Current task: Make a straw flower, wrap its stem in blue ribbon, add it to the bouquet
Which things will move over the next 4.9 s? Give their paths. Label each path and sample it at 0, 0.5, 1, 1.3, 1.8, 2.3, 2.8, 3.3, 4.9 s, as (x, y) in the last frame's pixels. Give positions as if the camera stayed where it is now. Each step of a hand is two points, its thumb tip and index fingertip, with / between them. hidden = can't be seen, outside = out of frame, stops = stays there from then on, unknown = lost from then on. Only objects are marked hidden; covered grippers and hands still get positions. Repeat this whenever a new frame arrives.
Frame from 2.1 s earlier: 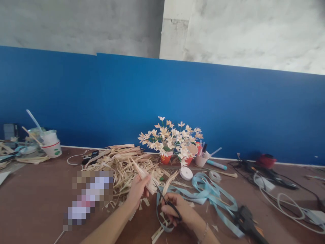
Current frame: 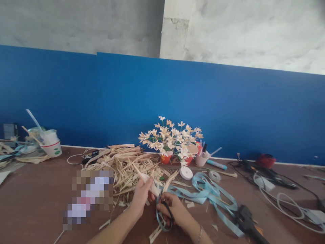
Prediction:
pale tapered straw husk piece: (147, 180) (142, 175) (143, 176) (143, 176) (144, 174) (145, 175) stops
left hand: (153, 177)/(152, 184) (148, 171)/(145, 177) (150, 173)/(147, 179) (149, 173)/(147, 180) (150, 172)/(148, 178) (152, 174)/(148, 178) (152, 175)/(148, 180) (151, 175)/(148, 179) (152, 180)/(149, 183)
right hand: (156, 205)/(160, 205) (158, 206)/(160, 206) (155, 205)/(159, 206) (157, 204)/(161, 207) (157, 206)/(162, 208) (159, 210)/(162, 210) (160, 206)/(163, 208) (160, 207)/(163, 209) (163, 214)/(164, 214)

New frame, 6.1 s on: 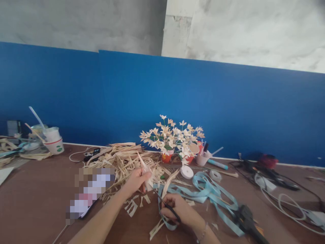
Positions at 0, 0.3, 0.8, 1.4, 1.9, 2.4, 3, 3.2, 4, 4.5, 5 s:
black-handled scissors: (165, 203) (165, 203) (165, 199) (165, 199) (164, 200) (166, 199) (166, 201) (166, 202) (166, 203) (169, 195) (169, 196)

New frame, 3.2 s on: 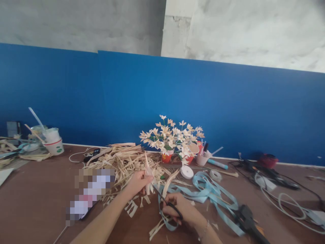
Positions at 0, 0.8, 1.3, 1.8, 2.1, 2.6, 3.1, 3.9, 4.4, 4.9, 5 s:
black-handled scissors: (166, 202) (166, 203) (169, 196) (169, 196) (168, 196) (165, 199) (165, 197) (165, 198) stops
pale tapered straw husk piece: (149, 173) (149, 174) (148, 172) (146, 172) (144, 171) (143, 169) (144, 170) (145, 169) (146, 170) stops
left hand: (153, 178)/(150, 180) (154, 179)/(151, 181) (154, 175)/(151, 179) (154, 173)/(152, 178) (154, 173)/(152, 175) (151, 169)/(151, 173) (153, 171)/(152, 174) (152, 171)/(151, 176) (153, 173)/(150, 177) stops
right hand: (164, 210)/(165, 209) (164, 211)/(164, 211) (162, 201)/(164, 194) (162, 194)/(164, 189) (163, 195)/(163, 189) (157, 202)/(160, 200) (157, 200)/(161, 200) (158, 201)/(163, 204) (160, 205)/(162, 206) stops

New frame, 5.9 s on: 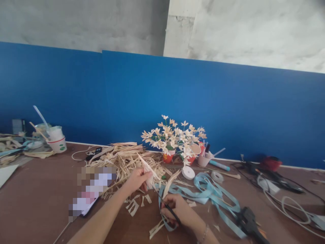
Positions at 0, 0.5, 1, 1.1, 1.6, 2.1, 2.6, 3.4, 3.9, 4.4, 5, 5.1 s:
right hand: (162, 211)/(162, 211) (163, 212)/(163, 214) (163, 208)/(164, 209) (162, 207)/(165, 208) (162, 207)/(164, 206) (162, 205)/(163, 205) (161, 204)/(163, 203) (160, 204)/(162, 203) (163, 206)/(165, 206) (163, 208)/(164, 208) stops

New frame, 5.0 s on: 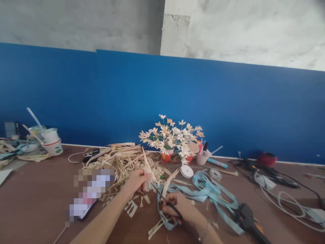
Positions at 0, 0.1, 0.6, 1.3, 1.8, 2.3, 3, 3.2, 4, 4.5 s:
black-handled scissors: (166, 202) (166, 202) (165, 202) (166, 202) (169, 196) (166, 195) (168, 194) (167, 192) (172, 189) (173, 190)
pale tapered straw husk piece: (148, 171) (149, 171) (150, 173) (150, 174) (152, 178) (153, 180) (148, 172) (142, 168) (154, 179) (156, 177)
left hand: (152, 174)/(149, 180) (153, 175)/(150, 181) (155, 176)/(152, 182) (152, 179)/(149, 182) (156, 184)/(155, 182) (158, 187)/(156, 185) (152, 173)/(150, 173) (151, 170)/(150, 171) (161, 192)/(163, 188) (161, 184)/(159, 185)
right hand: (163, 210)/(164, 211) (163, 210)/(163, 211) (164, 210)/(164, 211) (165, 210)/(165, 210) (162, 196)/(164, 189) (161, 193)/(162, 187) (163, 193)/(163, 187) (161, 194)/(163, 191) (164, 189)/(168, 183) (165, 188)/(169, 182)

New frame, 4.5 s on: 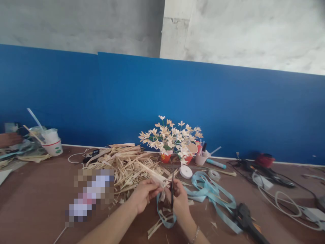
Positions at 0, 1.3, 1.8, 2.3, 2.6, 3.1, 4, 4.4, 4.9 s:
black-handled scissors: (172, 190) (163, 195) (164, 195) (163, 195) (163, 196) (163, 197) (163, 201) stops
pale tapered straw husk piece: (155, 177) (148, 167) (148, 167) (148, 167) (149, 167) (149, 167) (151, 170) (148, 168) (149, 168)
left hand: (161, 184)/(158, 185) (152, 170)/(151, 174) (152, 170)/(151, 175) (152, 170)/(150, 174) (152, 170)/(150, 174) (151, 171)/(150, 175) (151, 176)/(149, 180) (149, 170)/(146, 177) (149, 171)/(147, 176)
right hand: (164, 188)/(168, 182) (156, 200)/(159, 200) (157, 198)/(160, 199) (157, 199)/(160, 200) (157, 200)/(160, 201) (158, 202)/(160, 202) (160, 208)/(161, 208) stops

